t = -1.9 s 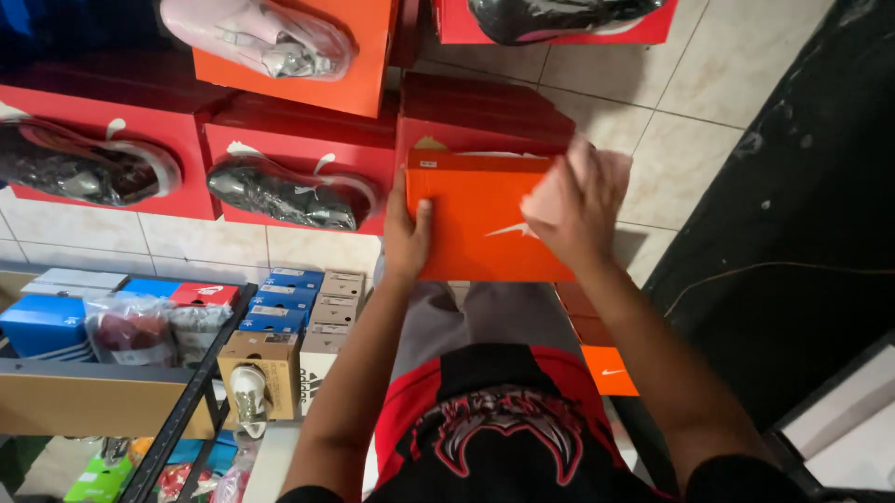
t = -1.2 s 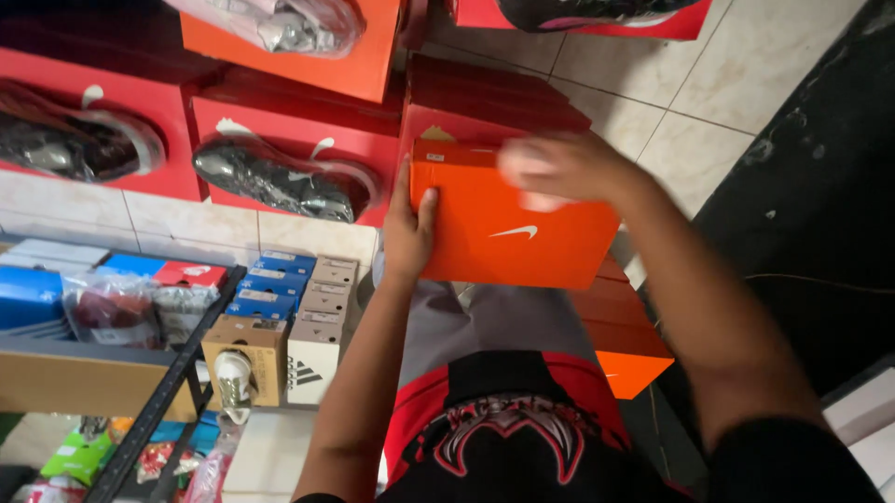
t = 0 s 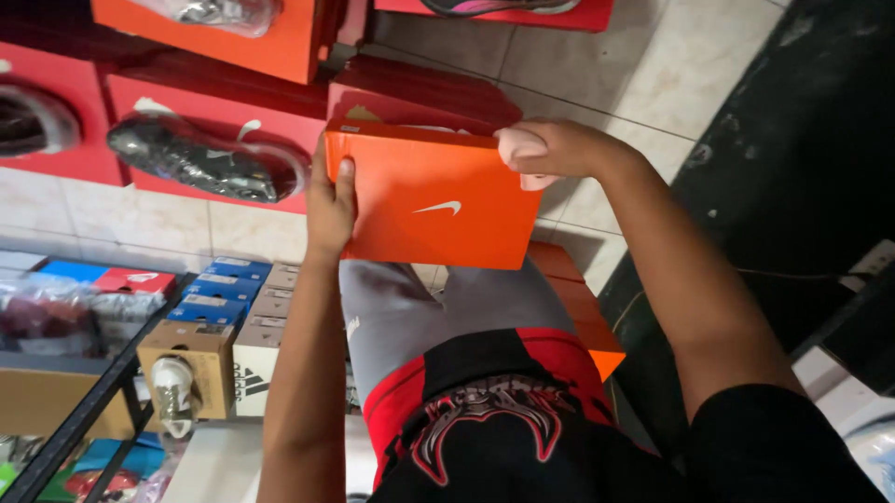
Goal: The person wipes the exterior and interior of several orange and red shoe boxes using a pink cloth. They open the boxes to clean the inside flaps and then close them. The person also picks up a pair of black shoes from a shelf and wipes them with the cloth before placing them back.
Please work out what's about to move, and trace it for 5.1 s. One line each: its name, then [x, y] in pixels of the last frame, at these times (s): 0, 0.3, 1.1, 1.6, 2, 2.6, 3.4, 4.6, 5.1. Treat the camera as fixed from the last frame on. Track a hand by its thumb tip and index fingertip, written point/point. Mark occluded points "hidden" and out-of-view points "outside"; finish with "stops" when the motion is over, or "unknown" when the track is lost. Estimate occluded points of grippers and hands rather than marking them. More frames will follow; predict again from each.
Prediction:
pink cloth: [523, 154] [349, 140] [385, 139] [373, 138] [484, 155] [512, 196] [391, 223] [382, 237] [376, 207]
left hand: [346, 157]/[324, 128] [344, 158]/[319, 127] [347, 159]/[324, 131] [345, 163]/[332, 137] [343, 168]/[329, 135] [337, 159]/[332, 117] [328, 156]/[320, 108] [327, 144]/[337, 118] [323, 144]/[333, 116]
right hand: [505, 167]/[499, 131] [342, 170]/[328, 124] [382, 163]/[375, 125] [364, 149]/[377, 113] [456, 177]/[456, 133] [450, 202]/[489, 165] [333, 253]/[350, 204] [352, 235]/[359, 210] [340, 232]/[346, 185]

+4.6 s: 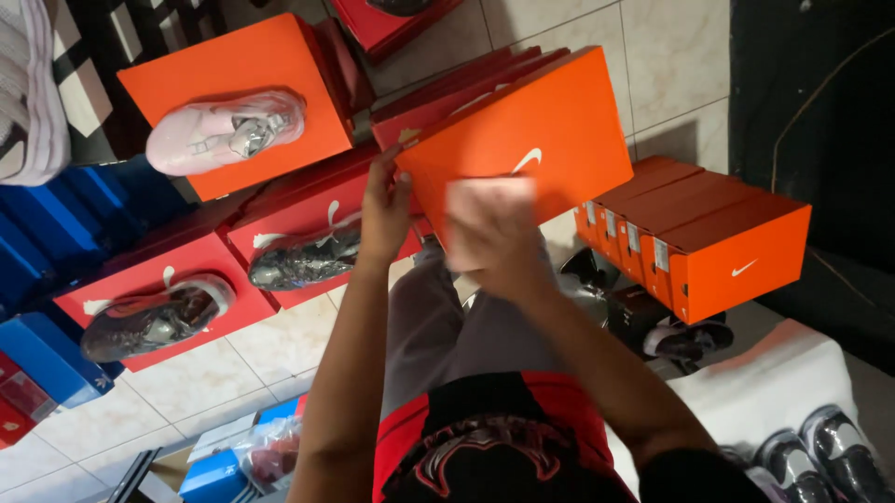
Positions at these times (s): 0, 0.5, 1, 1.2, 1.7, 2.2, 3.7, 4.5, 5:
orange Nike shoe box: [517, 154] [517, 155] [517, 158] [504, 165] [504, 168] [503, 169] [507, 183] stops
pink cloth: [489, 217] [468, 200] [499, 170] [601, 163] [619, 166] [610, 132] [475, 258] [584, 195] [501, 234]
left hand: [400, 171]/[395, 146] [397, 173]/[391, 146] [396, 179]/[373, 149] [400, 178]/[368, 155] [425, 158]/[377, 144] [425, 161]/[379, 146] [477, 129]/[463, 115] stops
right hand: [464, 232]/[457, 204] [451, 241]/[434, 195] [471, 186]/[470, 134] [550, 199]/[585, 139] [607, 159]/[612, 119] [593, 138]/[602, 89] [496, 241]/[495, 240] [589, 190]/[576, 191] [498, 226]/[499, 225]

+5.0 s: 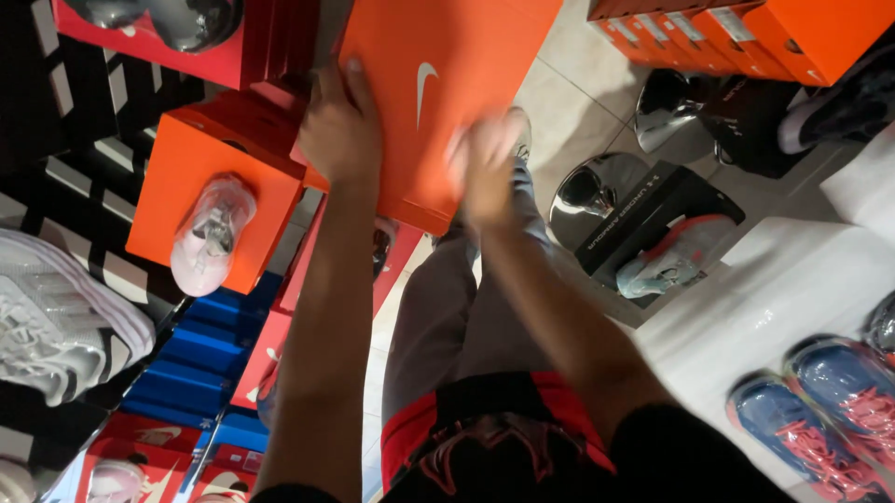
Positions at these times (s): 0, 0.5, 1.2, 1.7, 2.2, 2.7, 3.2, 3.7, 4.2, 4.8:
orange Nike shoe box: [431, 91] [436, 92] [416, 91] [379, 100] [411, 80] [414, 79] [413, 85] [414, 74] [410, 79] [422, 76]
pink cloth: [482, 147] [458, 215] [479, 270] [350, 252] [348, 152] [336, 165] [344, 177] [310, 163] [354, 222] [346, 270]
left hand: [354, 67]/[337, 73] [357, 71]/[339, 64] [398, 124]/[348, 78] [407, 250]/[372, 220] [382, 173]/[389, 166] [375, 163]/[358, 160] [373, 178]/[403, 168] [326, 162]/[308, 165] [343, 205]/[377, 206] [332, 273]/[323, 273]
right hand: [472, 141]/[475, 139] [468, 197]/[452, 193] [480, 271]/[491, 266] [432, 198]/[411, 159] [403, 141]/[397, 44] [400, 141]/[395, 48] [403, 139]/[392, 53] [414, 138]/[392, 52] outside outside

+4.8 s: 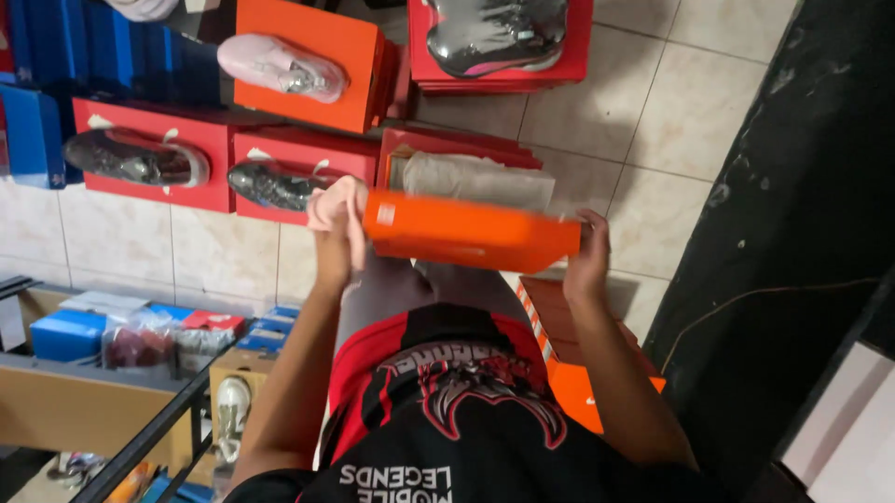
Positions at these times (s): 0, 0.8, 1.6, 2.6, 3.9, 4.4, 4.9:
orange Nike shoe box: [473, 224] [460, 271] [457, 267] [462, 262] stops
pink cloth: [340, 212] [441, 309] [419, 299] [394, 309] [490, 300] [489, 300] [438, 283]
left hand: [342, 209]/[323, 193] [406, 290]/[413, 289] [377, 260]/[391, 269] [380, 264]/[384, 256] [376, 263]/[386, 263] stops
right hand: [595, 225]/[575, 217] [464, 305]/[471, 303] [395, 312]/[399, 295] [387, 342]/[369, 330] [462, 328]/[448, 298] [438, 311]/[458, 274] [428, 312]/[417, 297]

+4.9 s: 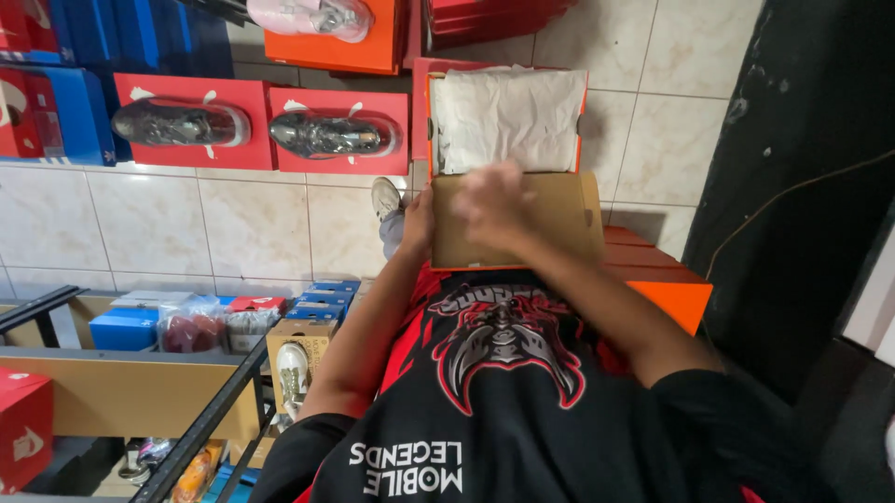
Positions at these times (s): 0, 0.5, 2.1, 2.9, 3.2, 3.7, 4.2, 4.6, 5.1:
orange Nike shoe box: [509, 168] [513, 158] [503, 129] [496, 134] [592, 157] [677, 255] [663, 302] [678, 342] [678, 322]
pink cloth: [489, 193] [482, 187] [556, 166] [507, 202] [581, 248] [664, 366] [569, 363] [581, 370] [620, 306]
left hand: [432, 184]/[438, 188] [433, 182]/[438, 192] [453, 96]/[437, 73] [485, 103]/[472, 84] [576, 106]/[553, 99] [681, 190]/[710, 175] [802, 343]/[774, 327] [795, 319]/[763, 292] [727, 338]/[715, 313]
right hand: [483, 223]/[471, 210] [481, 225]/[461, 204] [529, 177]/[539, 180] [490, 208]/[486, 198] [586, 222]/[583, 220] [706, 391]/[674, 353] [587, 357]/[572, 345] [612, 370]/[594, 354] [641, 329]/[617, 311]

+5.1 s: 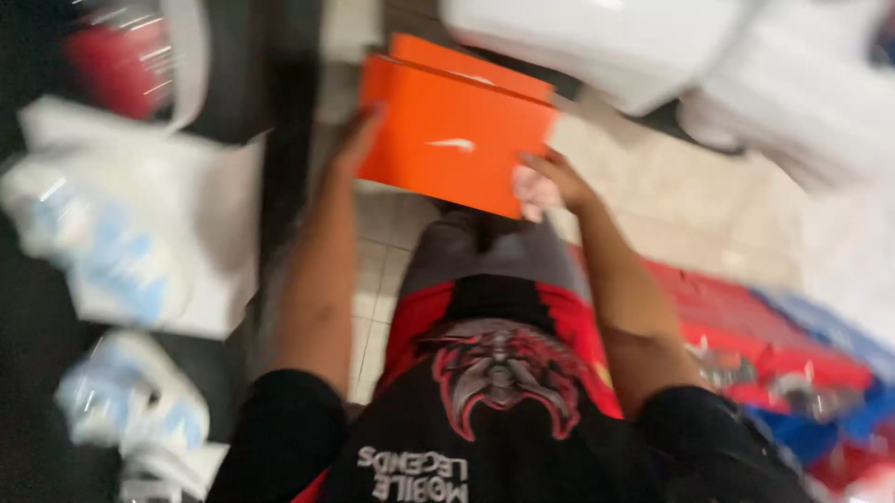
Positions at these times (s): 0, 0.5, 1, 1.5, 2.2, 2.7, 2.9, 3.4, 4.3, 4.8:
orange Nike shoe box: [454, 140] [459, 109] [450, 104] [458, 108] [466, 111] [466, 111] [466, 111] hidden hidden hidden
pink cloth: [534, 190] [538, 164] [535, 161] [538, 168] [604, 444] [583, 475] [606, 467] [645, 425] [628, 453] outside
left hand: [388, 104]/[385, 117] [404, 57]/[375, 74] [387, 68]/[369, 73] [401, 69]/[382, 66] [518, 261]/[549, 237] [629, 348]/[660, 345] [652, 353]/[677, 352] [679, 317]/[683, 315] [731, 479]/[723, 469] outside
right hand: [517, 158]/[521, 153] [525, 123]/[533, 111] [527, 121]/[538, 105] [537, 130]/[543, 118] [639, 484]/[626, 450] outside/[596, 500] [619, 487]/[618, 486] [641, 449]/[649, 441] [604, 476]/[612, 473] outside

